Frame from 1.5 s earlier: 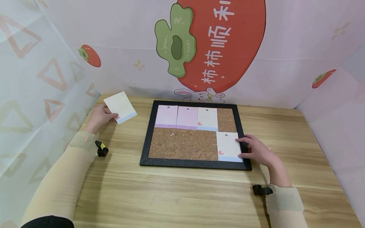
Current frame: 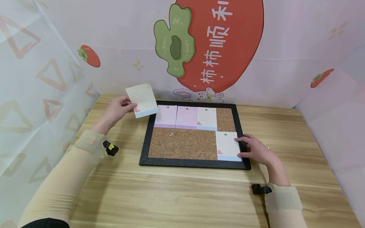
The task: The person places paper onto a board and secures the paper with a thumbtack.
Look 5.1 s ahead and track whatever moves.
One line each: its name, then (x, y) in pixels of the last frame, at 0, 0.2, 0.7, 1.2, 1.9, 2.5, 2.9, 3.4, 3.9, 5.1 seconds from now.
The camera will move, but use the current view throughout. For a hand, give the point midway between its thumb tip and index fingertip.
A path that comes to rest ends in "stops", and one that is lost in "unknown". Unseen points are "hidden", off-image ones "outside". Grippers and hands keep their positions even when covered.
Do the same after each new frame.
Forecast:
white note paper with blue strip: (142, 100) (148, 102) (160, 107) (173, 114) (189, 125) (194, 132) (198, 137) (201, 140) (203, 142) (205, 144)
left hand: (133, 103) (138, 105) (149, 110) (160, 118) (176, 128) (183, 127) (191, 129) (194, 133) (194, 135) (197, 137)

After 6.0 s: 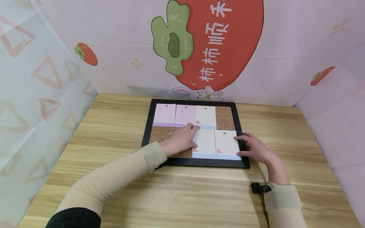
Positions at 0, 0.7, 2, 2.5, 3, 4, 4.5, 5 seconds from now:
left hand: (196, 137) (196, 140) (195, 145) stops

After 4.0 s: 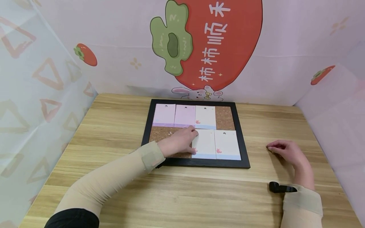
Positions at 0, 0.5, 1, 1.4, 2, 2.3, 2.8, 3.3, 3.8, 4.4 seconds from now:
small metal thumbtack: (267, 147) (267, 148) (267, 146) (267, 146) (267, 141) (266, 141) (263, 144) (261, 144) (260, 142) (261, 141)
right hand: (266, 147) (266, 148) (267, 147) (267, 146) (267, 143) (265, 142) (264, 145) (261, 143) stops

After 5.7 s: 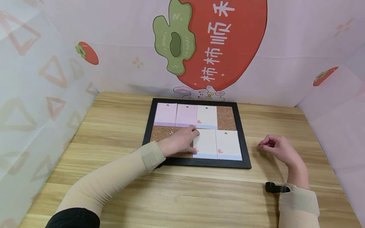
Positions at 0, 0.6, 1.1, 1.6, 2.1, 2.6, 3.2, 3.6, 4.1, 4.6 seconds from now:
small metal thumbtack: (258, 146) (258, 146) (258, 144) (256, 145) (256, 148) (256, 148) (258, 146) (257, 145) (251, 143) (247, 142)
right hand: (258, 147) (258, 148) (257, 145) (256, 147) (255, 150) (255, 150) (256, 149) (256, 147) (251, 144) (246, 143)

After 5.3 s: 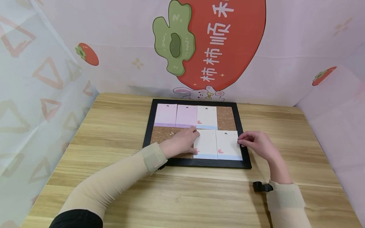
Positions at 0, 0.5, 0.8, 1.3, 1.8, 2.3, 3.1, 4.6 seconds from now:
small metal thumbtack: (238, 141) (226, 135) (219, 133) (210, 132) (205, 131) stops
right hand: (237, 142) (225, 137) (217, 134) (208, 132) (203, 131) stops

